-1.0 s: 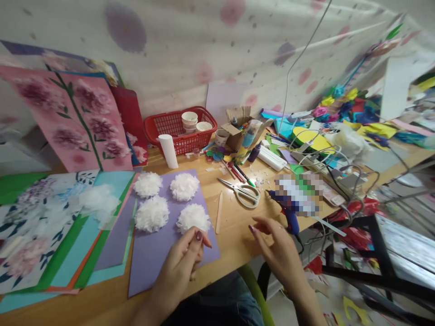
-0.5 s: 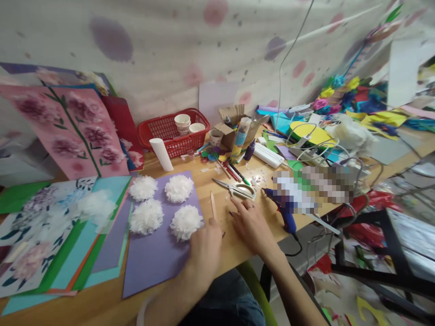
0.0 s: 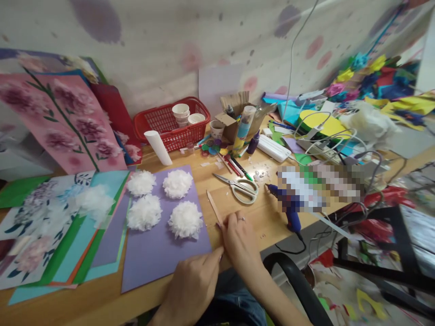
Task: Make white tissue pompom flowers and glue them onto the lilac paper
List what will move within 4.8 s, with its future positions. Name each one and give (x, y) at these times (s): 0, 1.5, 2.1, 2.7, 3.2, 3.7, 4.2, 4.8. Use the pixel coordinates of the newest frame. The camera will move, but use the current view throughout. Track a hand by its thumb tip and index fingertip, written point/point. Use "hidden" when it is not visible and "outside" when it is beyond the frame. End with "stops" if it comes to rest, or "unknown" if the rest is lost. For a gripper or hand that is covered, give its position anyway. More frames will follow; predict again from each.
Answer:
wooden craft stick: (214, 207) (253, 205) (249, 210) (226, 198) (228, 201) stops
blue hot glue gun: (289, 205) (289, 205) (289, 205) (289, 205) (289, 205) (289, 205) (289, 205) (301, 198)
left hand: (211, 262)/(223, 251) (232, 195)/(232, 201) (224, 159)/(226, 167) (253, 143)/(253, 147) (259, 149)/(257, 159) (250, 153)/(239, 163) (253, 168)/(252, 164) (268, 161)/(267, 175)
right hand: (222, 223)/(226, 226) (273, 218)/(273, 225) (265, 226)/(265, 235) (233, 208)/(234, 209) (239, 187)/(235, 194) (271, 159)/(265, 165) (286, 241)/(297, 263) (296, 204)/(292, 206)

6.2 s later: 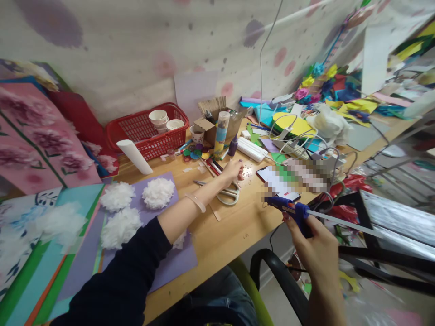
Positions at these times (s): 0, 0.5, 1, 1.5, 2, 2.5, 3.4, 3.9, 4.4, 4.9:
blue hot glue gun: (291, 209) (284, 204) (270, 202) (264, 195) stops
small white tissue scraps: hidden hidden hidden hidden hidden (215, 131) (164, 171) (183, 188) (172, 206) (158, 222)
left hand: (253, 171)/(249, 168) (232, 174)/(233, 177) (183, 140)/(181, 145) (173, 130)/(158, 137) (201, 117)/(190, 124) (215, 124)/(220, 141) (156, 161)/(156, 155) (159, 188)/(179, 180) (155, 222)/(175, 205) (144, 234)/(140, 206)
right hand: (285, 215)/(287, 214) (278, 211)/(280, 211) (268, 208)/(269, 211) (259, 200)/(261, 205) (266, 216)/(275, 196) (223, 132)/(225, 145) (173, 175)/(174, 175) (192, 185)/(187, 184) (176, 206)/(177, 205) (149, 227)/(165, 219)

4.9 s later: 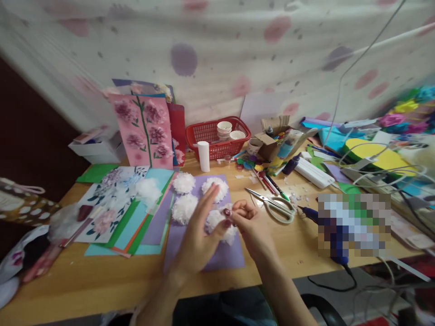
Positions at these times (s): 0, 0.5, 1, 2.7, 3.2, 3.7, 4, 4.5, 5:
left hand: (224, 216)/(219, 194) (249, 227)/(253, 207) unknown
right hand: (226, 212)/(232, 211) (251, 265)/(248, 219) (238, 282)/(237, 231) (219, 283)/(209, 260) (210, 274)/(203, 269) (239, 242)/(236, 241) (207, 212)/(206, 210) (207, 209)/(207, 216) (238, 192)/(240, 195)

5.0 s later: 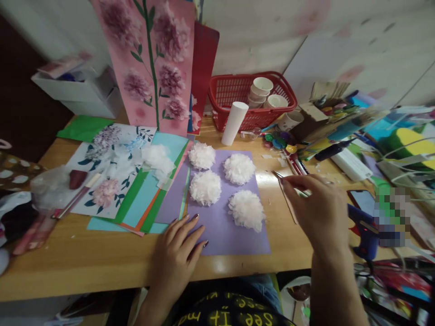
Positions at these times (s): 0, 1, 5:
right hand: (287, 181)/(283, 184) (236, 183)/(230, 184) (292, 212)/(287, 202)

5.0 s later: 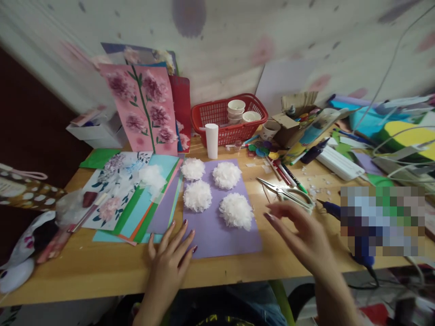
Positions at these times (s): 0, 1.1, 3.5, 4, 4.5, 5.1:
left hand: (187, 247)/(195, 234) (186, 245)/(195, 233) (179, 244)/(194, 228) (186, 249)/(204, 236) (178, 180)/(181, 177) (152, 170)/(146, 172)
right hand: (264, 213)/(260, 204) (349, 278)/(332, 252) unknown

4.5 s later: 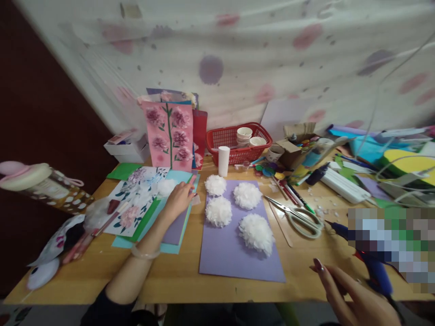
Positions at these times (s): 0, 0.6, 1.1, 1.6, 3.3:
blue hot glue gun: (367, 251) (373, 251) (382, 251) (396, 259) (388, 262)
left hand: (192, 193)/(195, 191) (172, 182)/(165, 184) (196, 246)/(203, 237) (205, 269)/(217, 250) (227, 160)/(224, 159)
right hand: (316, 274)/(315, 272) (361, 262)/(375, 266) (369, 251)/(371, 261) (367, 253)/(371, 268) (318, 303)/(311, 321)

